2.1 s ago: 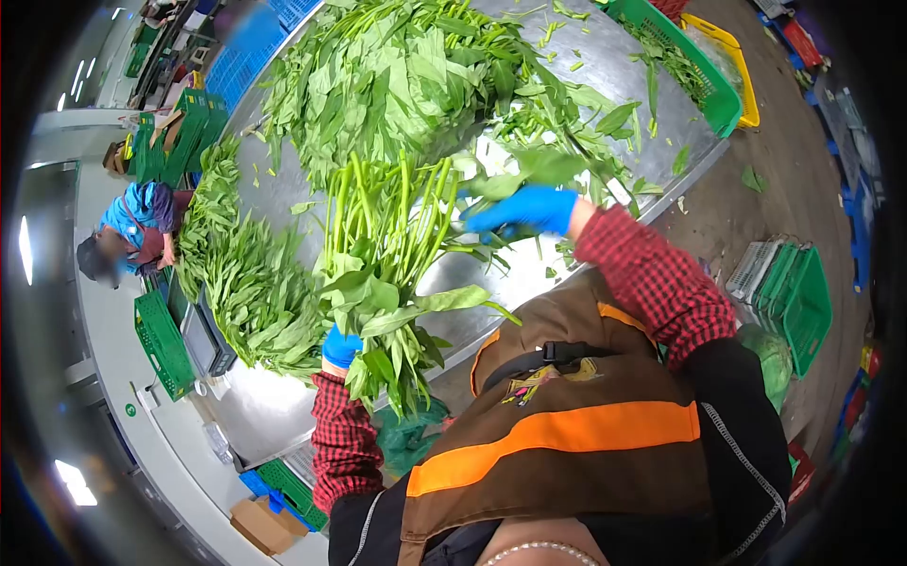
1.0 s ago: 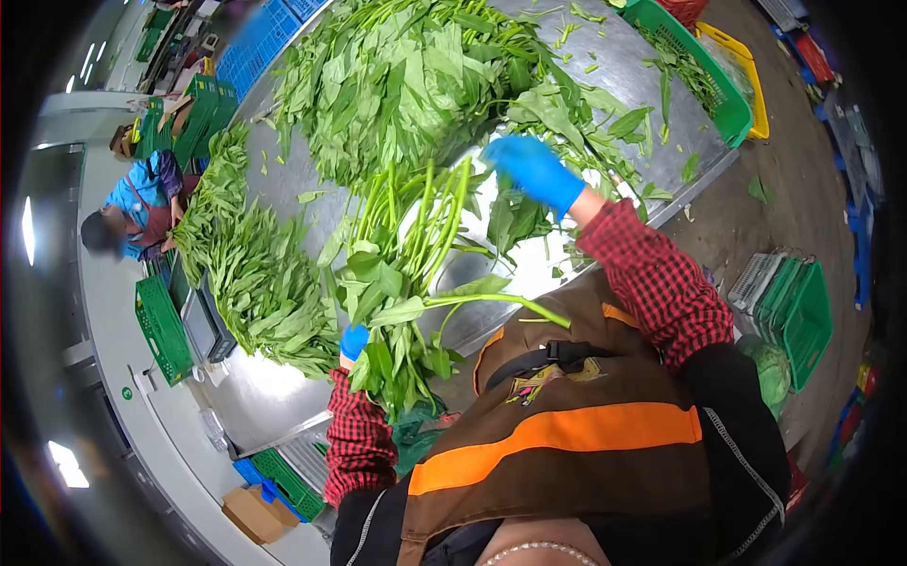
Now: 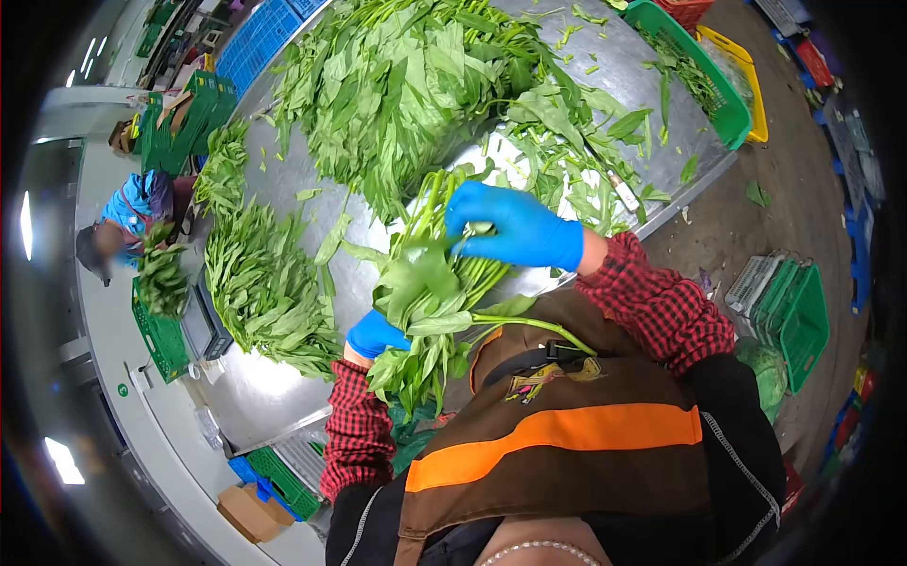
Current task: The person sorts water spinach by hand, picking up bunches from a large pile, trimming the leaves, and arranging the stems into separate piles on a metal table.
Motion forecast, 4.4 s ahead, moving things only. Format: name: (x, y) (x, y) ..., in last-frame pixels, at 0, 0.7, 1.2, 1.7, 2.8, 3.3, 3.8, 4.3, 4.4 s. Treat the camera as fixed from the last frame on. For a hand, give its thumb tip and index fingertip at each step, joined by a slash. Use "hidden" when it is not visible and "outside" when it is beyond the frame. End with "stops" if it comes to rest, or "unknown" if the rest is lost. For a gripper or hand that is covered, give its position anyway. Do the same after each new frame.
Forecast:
bunch of water spinach: (425, 290) (452, 293) (472, 312) (416, 279) (408, 273) (485, 336) (446, 320) (553, 166) (515, 163)
left hand: (412, 346)/(417, 289) (415, 362)/(417, 296) (435, 373)/(454, 319) (401, 329)/(408, 281) (379, 315)/(418, 285) (427, 390)/(467, 335) (406, 330)/(440, 276) (437, 261)/(443, 241) (502, 287)/(504, 241)
right hand: (458, 255)/(450, 230) (495, 198)/(495, 182) (477, 216)/(477, 187) (547, 151)/(554, 125) (547, 177)/(551, 165) (487, 281)/(448, 216) (542, 372)/(518, 335) (550, 241)/(542, 226) (521, 265)/(519, 239)

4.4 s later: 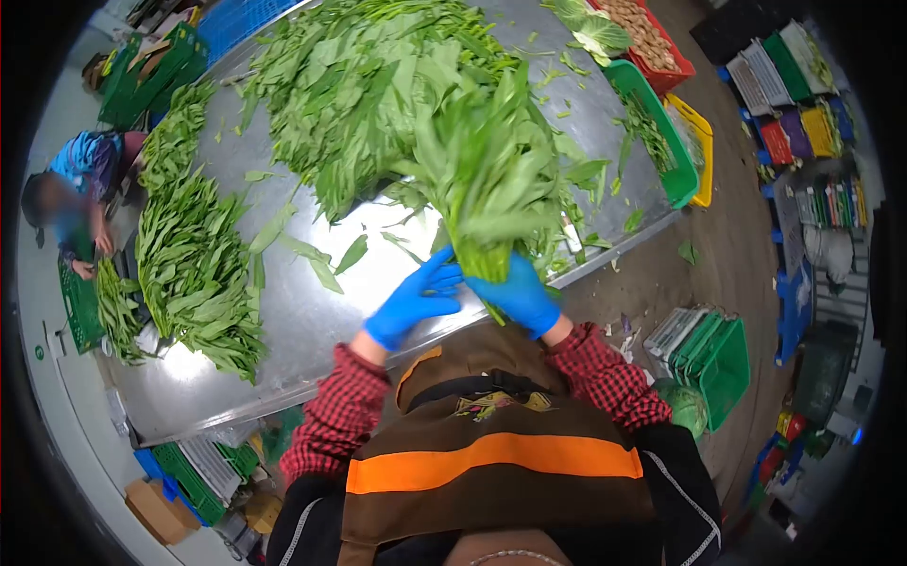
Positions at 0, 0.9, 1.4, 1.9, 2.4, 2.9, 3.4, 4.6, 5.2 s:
bunch of water spinach: (485, 184) (394, 255) (341, 254) (115, 213) (99, 224) (175, 252) (179, 256) hidden hidden
bunch of water spinach: hidden hidden hidden hidden hidden hidden hidden (357, 44) (413, 36)
left hand: (453, 301)/(459, 258) (363, 313)/(370, 295) (298, 303)/(294, 276) (110, 255)/(99, 243) (97, 260)/(92, 250) (146, 288)/(142, 279) (149, 288)/(139, 275) outside (427, 6)/(390, 0)
right hand: (473, 283)/(473, 258) (463, 200)/(434, 192) (453, 188)/(439, 197) (400, 255)/(397, 265) (373, 246)/(373, 253) (373, 242)/(374, 250) (366, 243)/(369, 251) (407, 87)/(399, 89) (516, 102)/(500, 107)

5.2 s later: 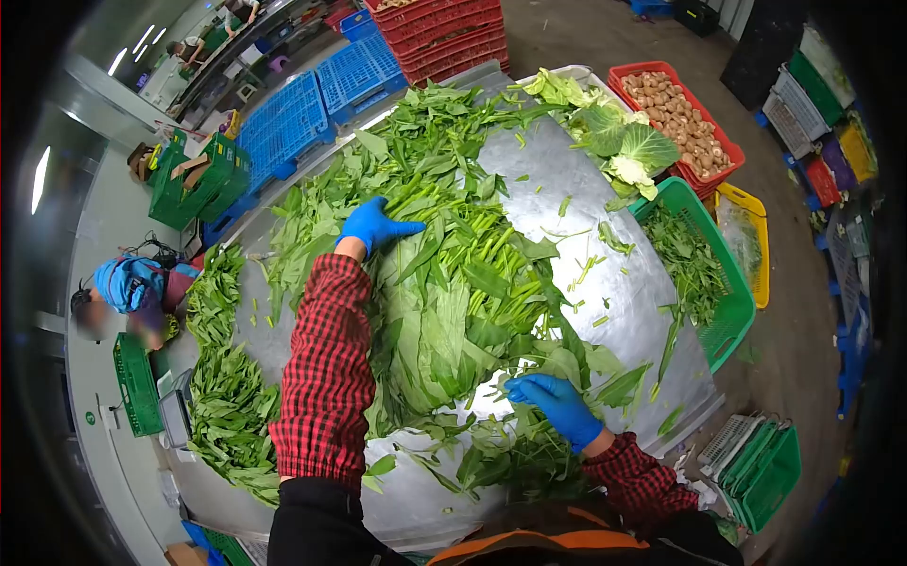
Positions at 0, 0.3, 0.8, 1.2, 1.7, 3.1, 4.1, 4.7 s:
bunch of water spinach: (411, 276) (417, 276) (380, 269) (350, 244) (249, 322) (464, 520) (456, 529) (436, 548)
left hand: (421, 227)/(383, 205) (430, 248)/(392, 214) (363, 238)/(353, 209) (365, 313)/(312, 225) (242, 315)/(230, 300) (478, 506)/(494, 497) (475, 503)/(473, 484) (465, 540)/(487, 509)
right hand: (526, 385)/(511, 384) (538, 360)/(522, 360) (448, 279)/(437, 263) (349, 266)/(353, 243) (370, 303)/(376, 267) (563, 501)/(571, 481) (575, 480)/(582, 471) (565, 457)/(571, 441)

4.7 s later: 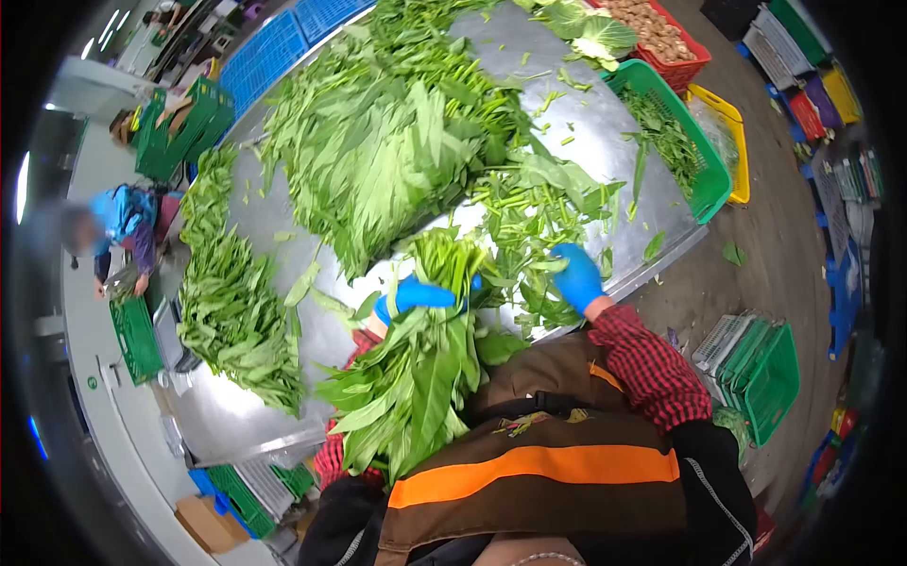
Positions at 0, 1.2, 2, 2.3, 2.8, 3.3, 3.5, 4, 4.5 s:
bunch of water spinach: (422, 347) (472, 275) (429, 328) (453, 346) (449, 344) (461, 343) (470, 342) (469, 358) (467, 357)
left hand: (452, 298)/(473, 267) (471, 315)/(481, 307) (435, 383)/(425, 346) (457, 412)/(442, 374) (456, 406)/(440, 366) (452, 407)/(447, 359) (452, 411)/(445, 360) (435, 385)/(454, 355) (439, 385)/(465, 350)
right hand: (553, 265)/(556, 248) (495, 282)/(491, 277) (478, 309)/(475, 319) (544, 302)/(548, 307) (517, 325)/(524, 300) (490, 296)/(497, 280) (550, 232)/(558, 223) (573, 239)/(575, 235) (515, 303)/(514, 288)

